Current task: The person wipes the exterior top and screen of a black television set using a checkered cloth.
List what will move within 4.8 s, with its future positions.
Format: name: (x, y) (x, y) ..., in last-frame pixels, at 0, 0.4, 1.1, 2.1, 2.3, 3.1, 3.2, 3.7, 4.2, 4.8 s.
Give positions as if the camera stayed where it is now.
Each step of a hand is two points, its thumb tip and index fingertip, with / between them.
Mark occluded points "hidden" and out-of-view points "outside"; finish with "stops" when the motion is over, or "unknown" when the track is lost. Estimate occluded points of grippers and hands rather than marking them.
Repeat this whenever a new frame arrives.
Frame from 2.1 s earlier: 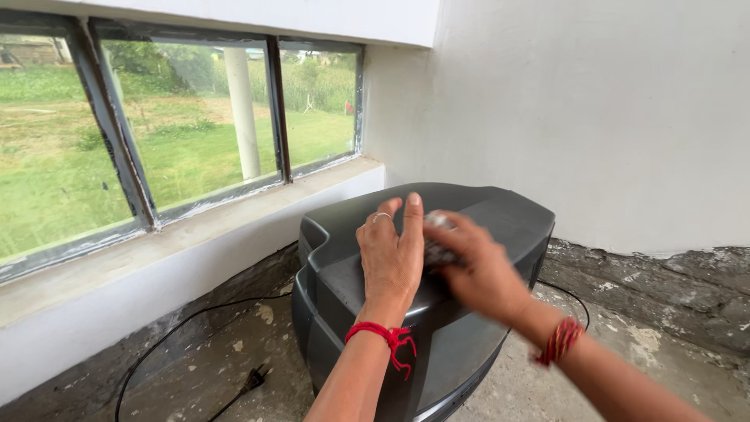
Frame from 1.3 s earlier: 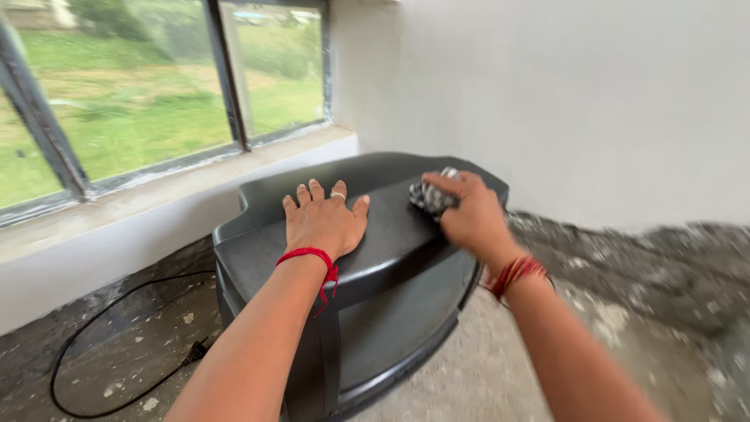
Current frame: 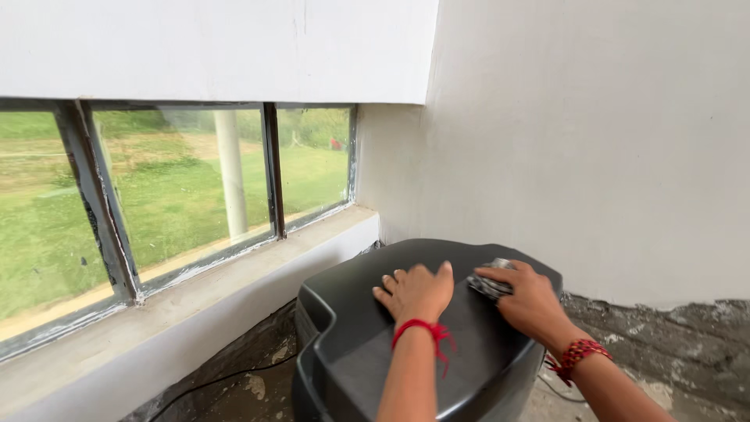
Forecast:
black and white checkered cloth: (491, 279) (335, 313) (326, 299) (502, 261) (528, 255) (410, 267) (393, 268) (301, 277) (475, 240) (392, 286)
left hand: (446, 265)/(417, 270) (508, 200)/(487, 208) (509, 203)/(497, 206) (495, 228)/(476, 221) (486, 216)/(469, 215) (445, 205)/(435, 207) (440, 207)/(429, 208) (413, 207)/(406, 209) (440, 220)/(428, 222) (469, 233)/(450, 230)
right hand: (512, 298)/(479, 269) (377, 335)/(324, 315) (355, 323)/(307, 297) (458, 284)/(453, 271) (541, 262)/(524, 242) (414, 253)/(410, 245) (431, 245)/(441, 236) (332, 278)/(297, 270) (478, 252)/(470, 230) (440, 303)/(426, 279)

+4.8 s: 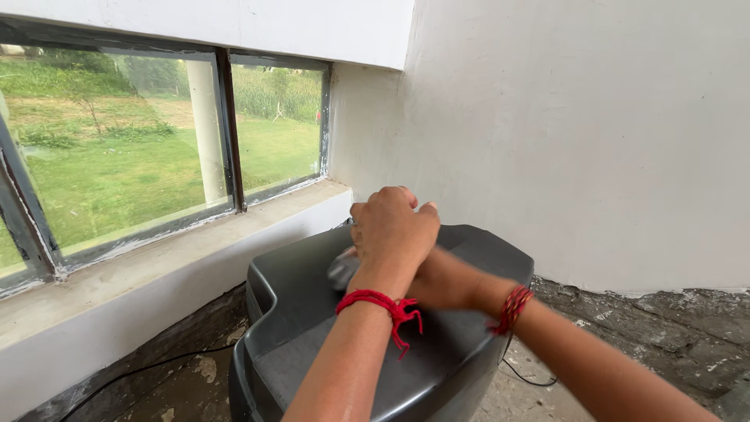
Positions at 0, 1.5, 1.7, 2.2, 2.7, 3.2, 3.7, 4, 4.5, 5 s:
black and white checkered cloth: (343, 270) hidden hidden hidden hidden (216, 323) (231, 278) (235, 283) (235, 298) (235, 315)
left hand: (428, 210)/(410, 207) (287, 182)/(277, 187) (277, 181)/(266, 183) (225, 178)/(223, 184) (214, 169)/(217, 175) (200, 165)/(212, 173) (205, 185)/(216, 192) (208, 196)/(218, 199) (200, 207)/(210, 212) (219, 211)/(228, 215)
right hand: (396, 289)/(382, 261) (227, 347)/(231, 336) (205, 332)/(211, 321) (255, 300)/(263, 292) (265, 327)/(274, 317) (266, 298)/(276, 290) (248, 304)/(253, 295) (262, 288)/(262, 282) (236, 318)/(229, 317) (252, 315)/(239, 318)

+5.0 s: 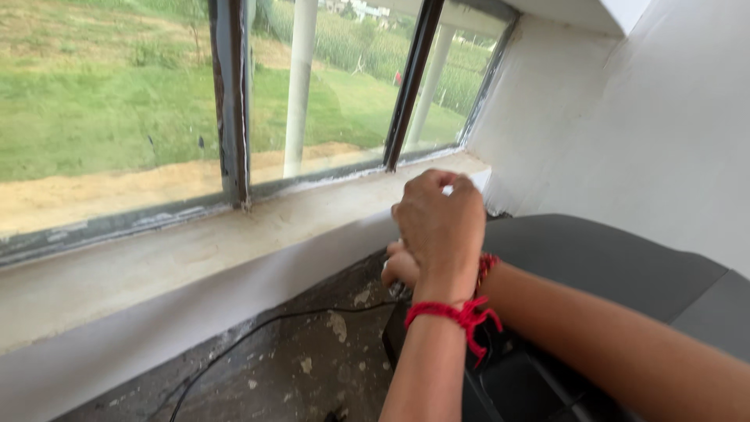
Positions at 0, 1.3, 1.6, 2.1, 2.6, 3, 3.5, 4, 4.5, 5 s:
black and white checkered cloth: (396, 287) hidden hidden hidden hidden hidden (413, 258) (448, 242) (608, 283) (711, 311)
left hand: (459, 177)/(456, 182) (410, 177)/(413, 181) (407, 190)/(409, 194) (398, 202)/(403, 205) (402, 211)/(407, 213) (426, 201)/(428, 201) (519, 173)/(521, 178) (571, 181)/(561, 186) (666, 194)/(649, 198) outside/(728, 242)
right hand: (416, 292)/(399, 292) (415, 315)/(397, 316) (410, 324)/(393, 324) (407, 336)/(393, 337) (408, 340)/(397, 340) (401, 315)/(392, 315) (472, 272)/(450, 271) (567, 283)/(519, 251) (634, 308)/(585, 268) outside/(708, 290)

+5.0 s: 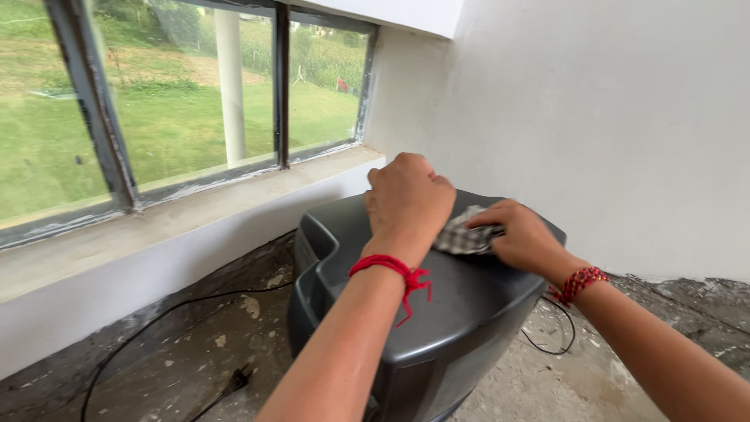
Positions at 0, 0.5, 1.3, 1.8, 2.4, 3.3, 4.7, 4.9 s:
black and white checkered cloth: (466, 234) (426, 269) (447, 251) (450, 240) (468, 190) (481, 197) (420, 218) (338, 266)
left hand: (436, 182)/(429, 183) (427, 188)/(419, 193) (422, 191)/(416, 197) (419, 187)/(414, 194) (439, 178)/(434, 185) (451, 191)/(444, 197) (375, 180)/(365, 188) (337, 187)/(324, 199)
right hand: (505, 240)/(464, 221) (436, 290)/(436, 270) (474, 252)/(439, 248) (427, 259)/(426, 236) (464, 202)/(486, 181) (477, 212)/(483, 185) (413, 248)/(401, 209) (359, 291)/(334, 246)

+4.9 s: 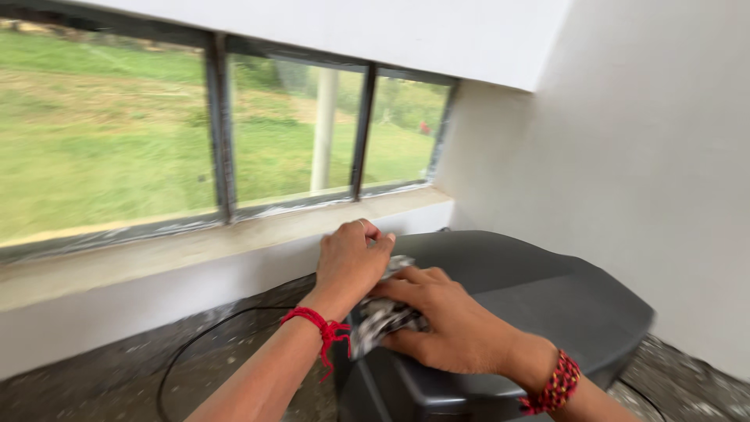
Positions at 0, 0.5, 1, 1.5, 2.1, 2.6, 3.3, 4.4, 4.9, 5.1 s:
black and white checkered cloth: (384, 311) (371, 330) (362, 347) (347, 348) (365, 410) (343, 328) (339, 299) (348, 273) (342, 266) (337, 291)
left hand: (393, 236)/(381, 245) (394, 341)/(352, 281) (382, 355)/(338, 332) (373, 353)/(336, 365) (332, 330)/(363, 355) (353, 321)/(308, 318) (357, 298)/(321, 295) (358, 277)/(327, 270) (357, 278)/(321, 260) (342, 314)/(311, 293)
right hand: (401, 338)/(383, 291) (392, 341)/(381, 258) (350, 313)/(348, 283) (342, 318)/(328, 291) (344, 351)/(347, 349) (366, 278)/(362, 280) (366, 267)/(362, 266) (384, 240)/(375, 236) (365, 248)/(360, 243) (368, 258)/(361, 257)

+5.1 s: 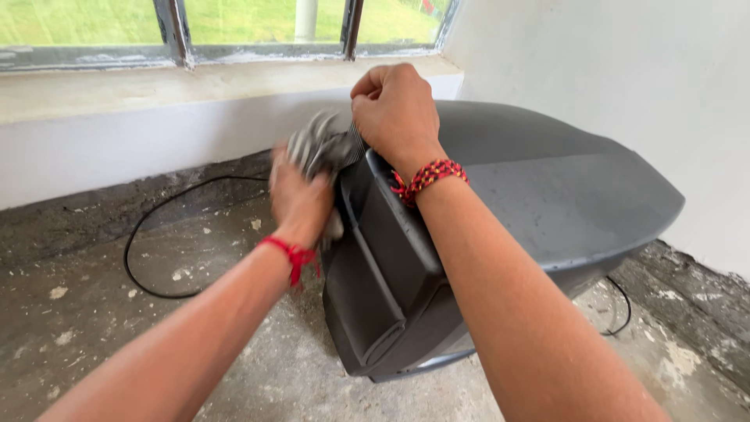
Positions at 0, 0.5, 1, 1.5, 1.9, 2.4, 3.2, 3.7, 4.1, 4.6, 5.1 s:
black and white checkered cloth: (322, 152) (317, 139) (312, 141) (333, 137) (344, 111) (329, 157) (350, 83) (560, 156) (526, 185) (612, 185) (640, 197)
left hand: (327, 180)/(291, 152) (331, 155)/(294, 140) (330, 145)/(313, 133) (343, 154)/(312, 132) (355, 121)/(337, 97) (341, 155)/(343, 149) (356, 88)/(346, 83) (537, 158)/(522, 130) (537, 106)/(507, 102) (555, 198)/(540, 168) (581, 214)/(553, 173)
right hand: (366, 102)/(356, 101) (342, 125)/(342, 122) (349, 90)/(340, 89) (367, 87)/(369, 79) (358, 84)/(360, 80) (340, 86)/(342, 87) (371, 50)/(370, 62) (554, 167)/(570, 128) (535, 205)/(508, 154) (636, 226)/(628, 172) (634, 240)/(646, 195)

